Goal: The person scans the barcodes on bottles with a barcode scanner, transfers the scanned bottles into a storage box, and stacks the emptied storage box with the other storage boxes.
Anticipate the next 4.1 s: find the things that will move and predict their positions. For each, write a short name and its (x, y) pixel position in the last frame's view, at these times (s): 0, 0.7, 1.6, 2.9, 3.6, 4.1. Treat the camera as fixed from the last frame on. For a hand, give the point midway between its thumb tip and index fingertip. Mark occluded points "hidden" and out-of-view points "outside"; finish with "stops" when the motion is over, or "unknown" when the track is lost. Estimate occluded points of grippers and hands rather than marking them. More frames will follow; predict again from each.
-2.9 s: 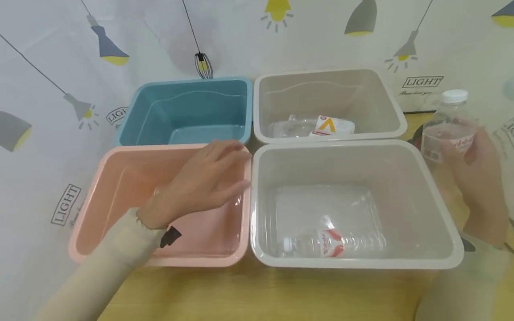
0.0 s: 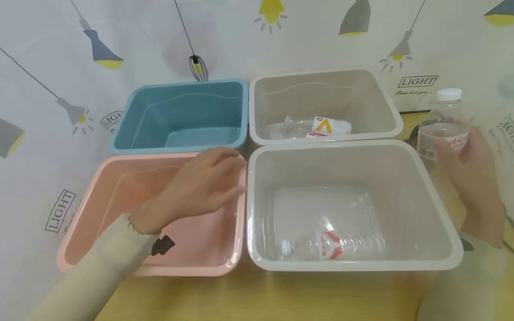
small clear water bottle with white and red label: (443, 143) (451, 142) (457, 148) (454, 147) (452, 148) (449, 149)
right hand: (439, 131) (447, 130) (449, 132) (451, 134) unknown

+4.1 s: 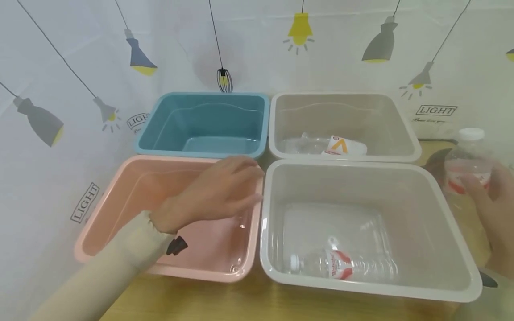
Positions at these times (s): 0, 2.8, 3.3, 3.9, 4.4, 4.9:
small clear water bottle with white and red label: (467, 177) hidden hidden (458, 169) (454, 154) (424, 126)

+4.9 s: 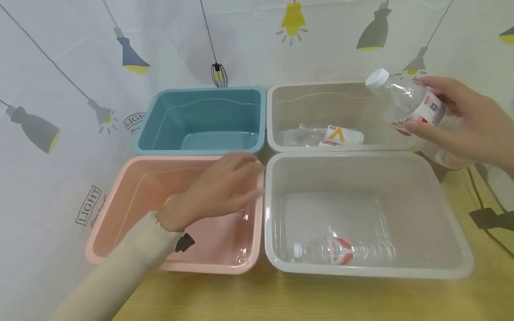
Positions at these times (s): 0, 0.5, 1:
small clear water bottle with white and red label: (419, 114) (356, 98) (312, 92)
right hand: (405, 109) (349, 98) (305, 98)

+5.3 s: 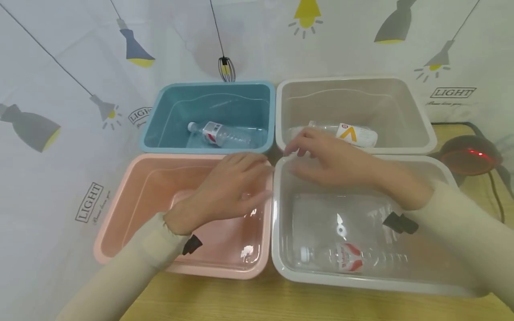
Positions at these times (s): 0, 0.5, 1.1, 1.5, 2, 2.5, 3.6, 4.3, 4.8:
clear ribbed water bottle with red-patterned label: (351, 258) (351, 258) (351, 258) (350, 257) (350, 256) (347, 245) (336, 224) (332, 219) (333, 216)
right hand: (290, 162) (305, 201) (312, 232) (324, 248) (329, 252) (325, 244) (327, 234) (323, 229) (317, 222)

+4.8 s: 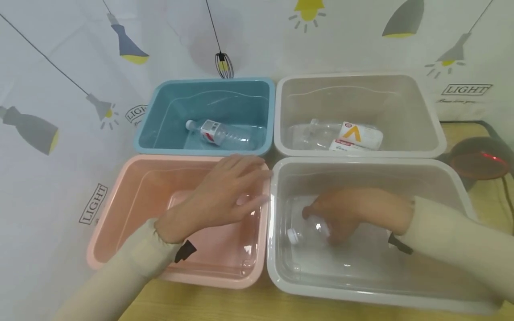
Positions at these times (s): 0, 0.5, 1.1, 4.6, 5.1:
clear ribbed water bottle with red-patterned label: (333, 223) (346, 214) (385, 192) (513, 182) (504, 179)
right hand: (317, 227) (319, 208) (345, 190) (512, 155) unknown

